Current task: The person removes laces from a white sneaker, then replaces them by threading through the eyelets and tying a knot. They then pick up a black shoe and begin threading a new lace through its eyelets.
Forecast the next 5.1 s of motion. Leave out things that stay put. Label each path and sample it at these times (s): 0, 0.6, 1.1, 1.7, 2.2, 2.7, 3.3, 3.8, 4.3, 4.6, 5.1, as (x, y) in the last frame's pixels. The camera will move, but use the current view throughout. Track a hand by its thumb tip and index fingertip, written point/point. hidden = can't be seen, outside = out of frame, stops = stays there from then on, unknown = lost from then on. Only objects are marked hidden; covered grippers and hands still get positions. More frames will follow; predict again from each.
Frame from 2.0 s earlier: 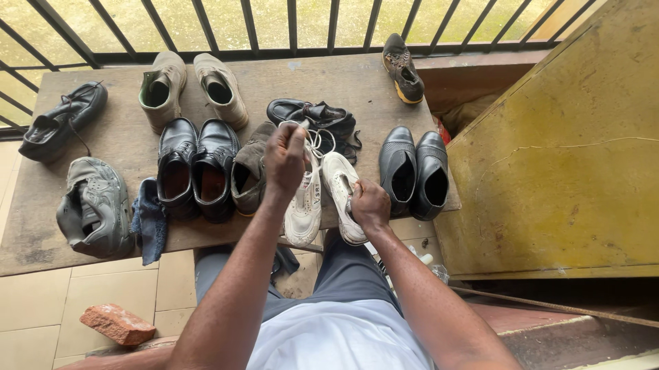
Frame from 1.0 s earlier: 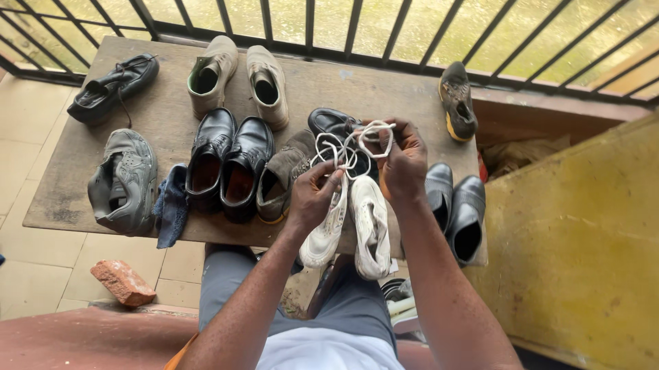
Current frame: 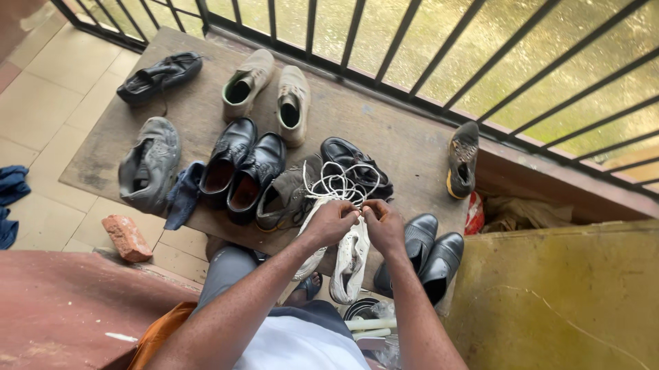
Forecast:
black leather shoe: (160, 78) (160, 78) (160, 78) (171, 66) (170, 58) (261, 138) (307, 202) (311, 207) (308, 211) stops
dark shoelace: (166, 80) (166, 80) (166, 80) (166, 80) (176, 45) (270, 124) (315, 188) (314, 197) (311, 202) (295, 196) (311, 212)
left hand: (356, 212)/(356, 216) (216, 124)/(226, 130) (138, 83)/(141, 87) (151, 83)/(146, 79) (159, 83)/(151, 79) (249, 154)/(244, 150) (281, 215)/(274, 216) (310, 205)/(319, 189) (303, 197)/(304, 199) (283, 178)/(284, 179) (307, 209)/(311, 204)
right hand: (365, 207)/(363, 204) (245, 139)/(239, 141) (164, 94)/(162, 97) (157, 85)/(165, 94) (180, 87)/(189, 90) (266, 171)/(273, 173) (310, 236)/(316, 242) (305, 237)/(312, 241) (317, 232)/(320, 231) (319, 233)/(324, 232) (313, 235)/(321, 232)

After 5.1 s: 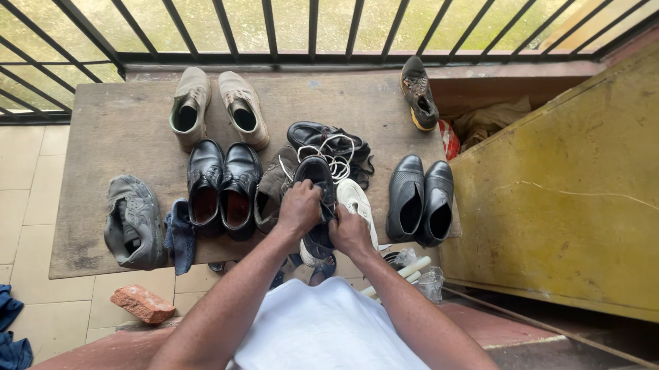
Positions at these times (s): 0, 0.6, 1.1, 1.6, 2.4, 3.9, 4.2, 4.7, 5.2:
black leather shoe: (318, 206) (318, 207) (315, 208) (317, 211) (311, 214) stops
left hand: (316, 200)/(317, 194) (312, 210)/(313, 202) (296, 187)/(299, 198) (320, 205)/(315, 203) (316, 209)/(308, 208) (312, 213)/(310, 215) (304, 214)/(307, 214) (307, 208)/(308, 211) (308, 207)/(309, 212)
right hand: (333, 220)/(338, 214) (329, 212)/(333, 212) (335, 209)/(337, 206) (332, 209)/(333, 209) (328, 211)/(328, 210) (328, 218)/(330, 219) (322, 215)/(323, 211) stops

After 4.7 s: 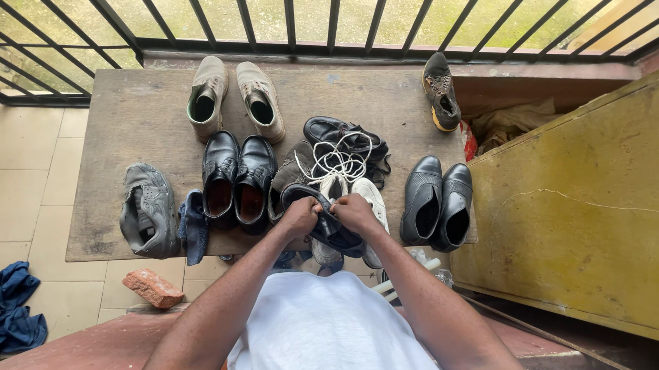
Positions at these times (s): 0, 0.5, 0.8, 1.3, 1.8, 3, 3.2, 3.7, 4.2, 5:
dark shoelace: (325, 208) (328, 208) (328, 210) (331, 207) (331, 199) (332, 203) (329, 195) (325, 200) (352, 174) (374, 166)
left hand: (320, 206)/(320, 209) (320, 205)/(321, 210) (320, 204)/(320, 208) (325, 206)/(322, 211) (328, 177)/(329, 186) (316, 193)/(314, 204) (324, 194)/(319, 193) (314, 199)/(308, 201) (328, 223)/(314, 227) (323, 223)/(313, 228)
right hand: (332, 208)/(333, 212) (334, 210)/(332, 210) (333, 213)/(336, 212) (336, 210)/(339, 207) (336, 214)/(338, 211) (341, 206)/(341, 204) (336, 210)/(337, 202) (327, 203)/(326, 206) (361, 154)/(354, 159) (364, 184)/(377, 168)

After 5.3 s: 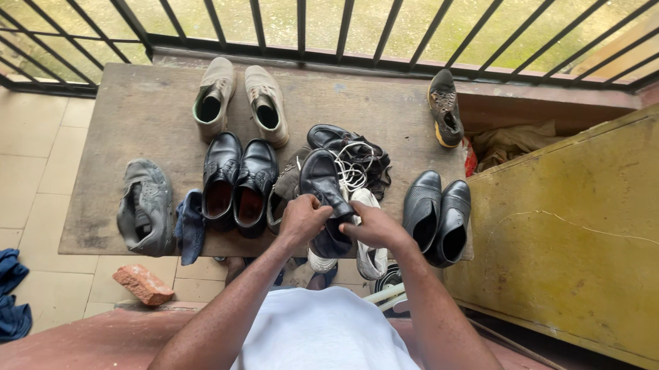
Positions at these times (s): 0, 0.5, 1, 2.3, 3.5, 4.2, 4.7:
black leather shoe: (325, 202) (377, 154) (414, 122) (412, 127) stops
black leather shoe: (345, 145) (345, 145) (345, 145) (368, 95) (321, 220) stops
dark shoelace: hidden hidden hidden (372, 96) (325, 219) (331, 221) (303, 216)
left hand: (327, 208)/(320, 214) (367, 169)/(368, 172) (372, 168)/(373, 171) (345, 179)/(346, 180) (315, 241)/(308, 239) (328, 226)/(322, 222) (276, 193)/(277, 211)
right hand: (341, 227)/(348, 204) (401, 181)/(406, 176) (431, 138)/(438, 132) (405, 124)/(412, 121) (338, 226)/(339, 216) (342, 221)/(341, 220) (343, 219)/(344, 217)

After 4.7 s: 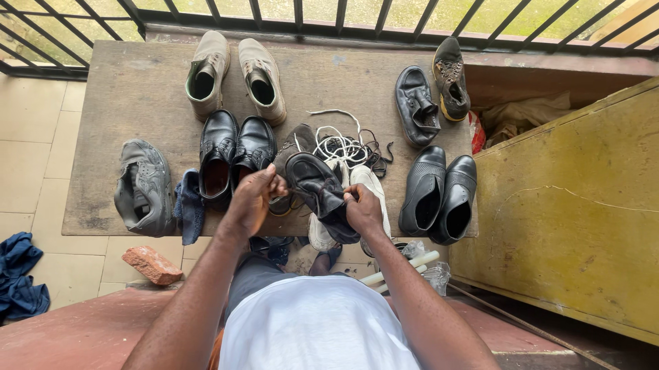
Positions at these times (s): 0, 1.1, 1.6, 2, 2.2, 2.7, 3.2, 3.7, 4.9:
dark shoelace: (304, 190) (297, 196) (335, 180) (343, 187) (328, 193) (316, 184) (300, 181) (315, 172) (269, 195)
left hand: (276, 168)/(277, 185) (313, 209)/(318, 209) (306, 211)/(309, 212) (304, 202)/(301, 201) (320, 187)/(318, 181) (316, 186)/(317, 185) (297, 164)/(301, 169) (305, 150)/(312, 154) (325, 197)/(318, 191)
right hand: (345, 195)/(346, 194) (322, 201)/(314, 189) (361, 161)/(356, 161) (371, 169)/(380, 153) (342, 194)/(345, 181) (339, 192)/(340, 189) (343, 193)/(344, 192) (345, 193)/(345, 194) (335, 199)/(339, 197)

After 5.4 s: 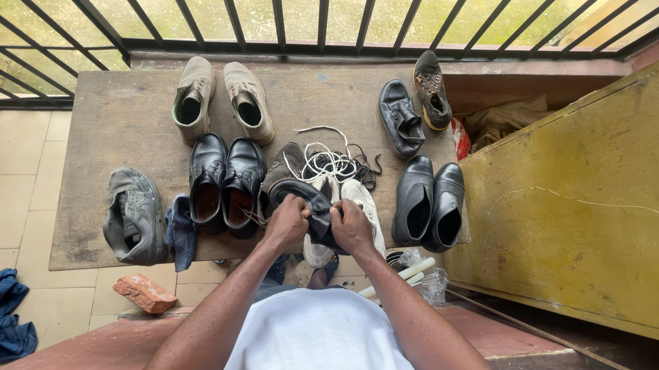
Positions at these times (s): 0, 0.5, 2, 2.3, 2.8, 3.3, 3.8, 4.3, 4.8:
right hand: (333, 209)/(336, 210) (325, 213)/(330, 214) (324, 214)/(324, 214) (322, 217)/(325, 213) (320, 225)/(319, 217) (316, 220)/(320, 215) (318, 217)/(319, 211) (320, 214)/(321, 210) (322, 206)/(325, 207)

